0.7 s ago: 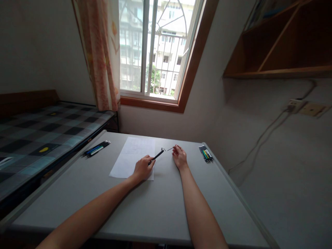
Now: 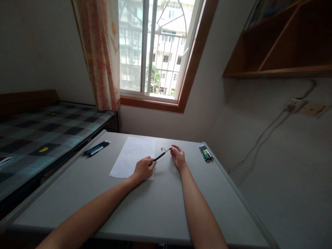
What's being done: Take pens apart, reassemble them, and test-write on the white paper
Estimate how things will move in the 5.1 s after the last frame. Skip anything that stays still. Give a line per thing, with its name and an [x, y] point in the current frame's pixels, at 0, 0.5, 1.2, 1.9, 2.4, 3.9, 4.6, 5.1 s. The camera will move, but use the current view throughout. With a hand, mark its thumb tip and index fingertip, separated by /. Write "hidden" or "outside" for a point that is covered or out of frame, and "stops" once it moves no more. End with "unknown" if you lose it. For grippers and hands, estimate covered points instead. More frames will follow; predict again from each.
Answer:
right hand: [172, 148]/[172, 146] [168, 150]/[167, 150] [166, 151]/[165, 151] [165, 154]/[163, 152] [167, 154]/[165, 152] [169, 150]/[169, 148] stops

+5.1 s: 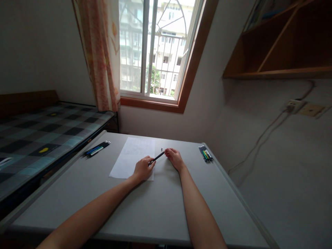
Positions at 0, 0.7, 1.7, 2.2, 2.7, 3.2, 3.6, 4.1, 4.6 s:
right hand: [168, 149]/[166, 150] [160, 156]/[159, 151] [167, 150]/[167, 147] [166, 151]/[166, 149] [165, 152]/[164, 149] [163, 150]/[167, 157] [163, 150]/[169, 159] [164, 154]/[162, 155] [166, 158]/[164, 157]

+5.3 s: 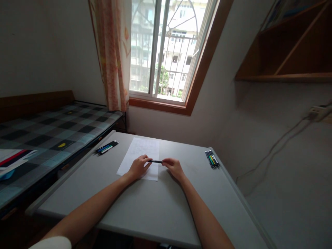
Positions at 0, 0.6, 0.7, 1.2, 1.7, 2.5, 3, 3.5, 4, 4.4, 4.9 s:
black pen: [155, 161] [156, 161] [155, 161] [155, 162] [155, 162] [156, 163] [156, 164] [157, 159] [158, 159] [159, 158] [163, 156]
right hand: [163, 164]/[163, 162] [166, 159]/[163, 162] [165, 160]/[164, 157] [163, 163]/[163, 160] [163, 164]/[163, 163] [164, 163]/[164, 168] [164, 163]/[164, 168] [167, 160]/[166, 159] [168, 160]/[167, 159] [170, 158]/[169, 158] [175, 156]/[174, 155]

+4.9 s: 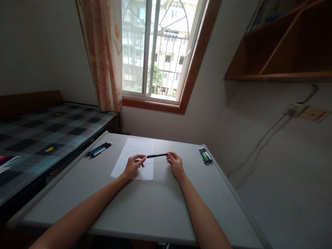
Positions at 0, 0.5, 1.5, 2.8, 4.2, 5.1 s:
black pen: [157, 156] [156, 157] [163, 154] [163, 156] [166, 160] [166, 160]
left hand: [146, 159]/[146, 157] [148, 161]/[147, 160] [149, 164]/[149, 168] [151, 169]/[147, 175] stops
right hand: [169, 155]/[168, 154] [168, 154]/[168, 153] [154, 166]/[153, 158] [156, 168]/[154, 166] [156, 167]/[157, 167] [154, 169]/[157, 169]

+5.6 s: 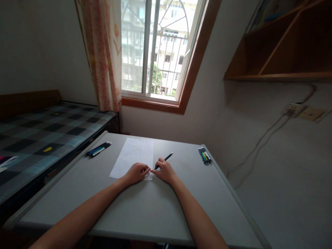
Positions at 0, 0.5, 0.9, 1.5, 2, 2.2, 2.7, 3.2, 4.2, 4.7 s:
left hand: [150, 169]/[146, 175] [150, 169]/[146, 175] [150, 169]/[146, 175] [150, 169]/[146, 175] [149, 169]/[146, 175] [149, 169]/[146, 175] [150, 169]/[146, 175] [150, 169]/[146, 175] [150, 169]/[146, 175] [149, 167]/[149, 169]

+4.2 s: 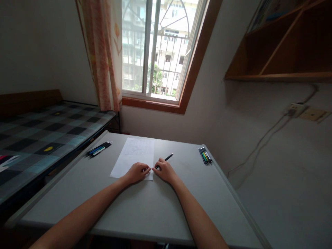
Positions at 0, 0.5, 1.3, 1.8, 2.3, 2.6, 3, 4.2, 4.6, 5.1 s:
black pen: [165, 160] [165, 161] [175, 157] [179, 154] [174, 158] stops
white sheet of paper: [134, 158] [134, 158] [141, 162] [157, 166] stops
left hand: [150, 169]/[146, 175] [149, 166]/[149, 169] [138, 162]/[138, 156] [146, 171]/[147, 159] [146, 171]/[146, 161] unknown
right hand: [153, 169]/[155, 169] [153, 170]/[155, 169] [169, 155]/[169, 156] [185, 151]/[178, 152] [168, 155]/[166, 153] [166, 157]/[166, 158] [169, 159]/[169, 160] stops

